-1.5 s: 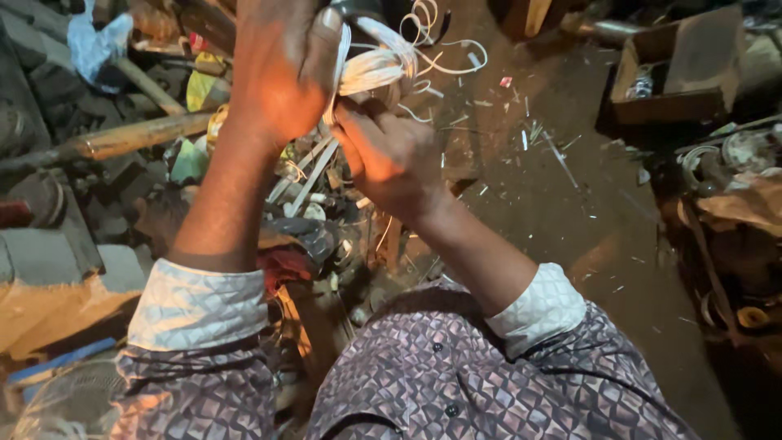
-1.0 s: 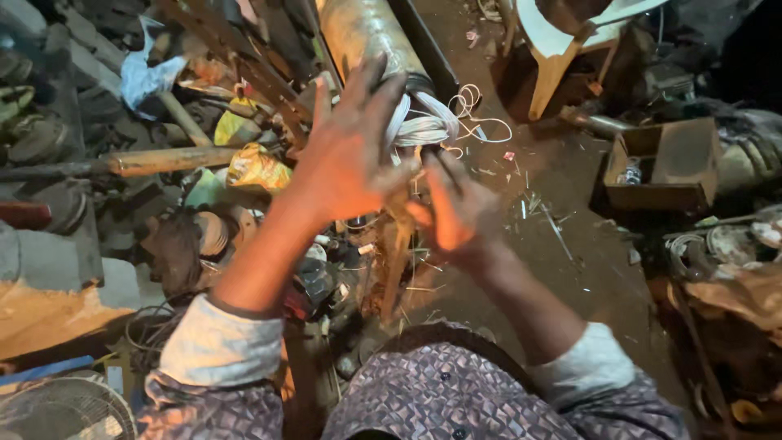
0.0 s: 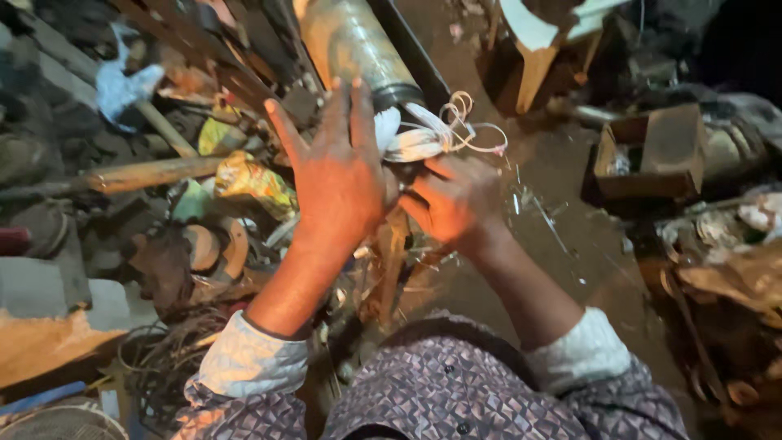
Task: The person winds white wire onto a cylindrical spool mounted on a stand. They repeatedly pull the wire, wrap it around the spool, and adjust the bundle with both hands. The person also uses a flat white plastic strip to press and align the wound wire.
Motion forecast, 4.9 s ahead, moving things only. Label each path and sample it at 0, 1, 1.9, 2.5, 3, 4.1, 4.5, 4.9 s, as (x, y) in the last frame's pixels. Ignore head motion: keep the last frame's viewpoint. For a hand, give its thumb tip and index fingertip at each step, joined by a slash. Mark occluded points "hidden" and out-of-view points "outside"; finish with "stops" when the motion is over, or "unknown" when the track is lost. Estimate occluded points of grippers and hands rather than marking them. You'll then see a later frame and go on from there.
flat white plastic strip: hidden outside outside outside outside hidden hidden (182, 364)
long flat white plastic strip: hidden outside outside outside outside hidden hidden (68, 415)
left hand: (389, 155)/(351, 81) outside unknown
right hand: (399, 204)/(412, 186) (388, 198)/(392, 182) (378, 199)/(382, 175) (385, 214)/(387, 187) (393, 205)/(388, 177) (403, 180)/(410, 158) (411, 174)/(421, 152) (428, 205)/(452, 138)

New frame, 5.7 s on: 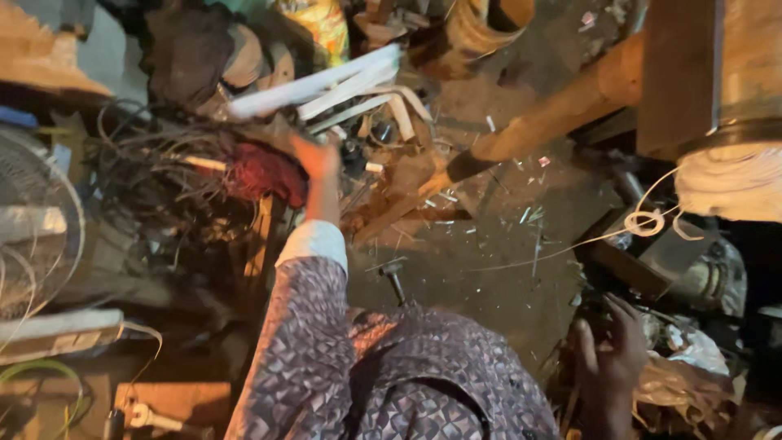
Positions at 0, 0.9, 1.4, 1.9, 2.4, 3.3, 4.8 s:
flat white plastic strip: (348, 89) (391, 115) stops
long flat white plastic strip: (312, 83) (391, 92) stops
thin wooden stick: hidden hidden hidden hidden outside (541, 330) outside
left hand: (334, 119)/(286, 110) (249, 422)/(244, 426) outside outside outside (497, 353)/(505, 339) (713, 163)/(700, 158)
right hand: (583, 322)/(606, 299) (500, 283)/(498, 269) (493, 299)/(490, 279) (487, 305)/(482, 285) (484, 307)/(479, 285) (584, 343)/(572, 307) outside

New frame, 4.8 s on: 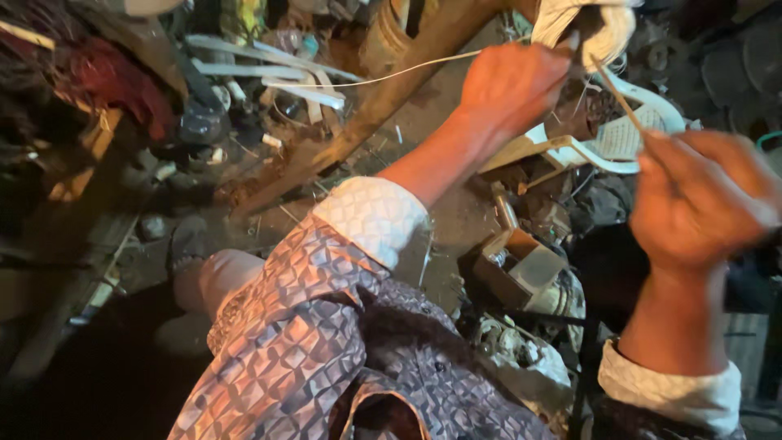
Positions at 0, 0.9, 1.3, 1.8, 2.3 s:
thin wooden stick: (620, 98) (593, 42) (585, 44) (566, 60) hidden
left hand: (562, 69)/(554, 72) (557, 58)/(543, 67) (549, 60)/(549, 53) (539, 76)/(540, 65) (536, 59)/(541, 32)
right hand: (656, 167)/(660, 152) (610, 81)/(603, 63) (606, 86)/(595, 68) (588, 88)/(571, 83) (581, 68)/(575, 72)

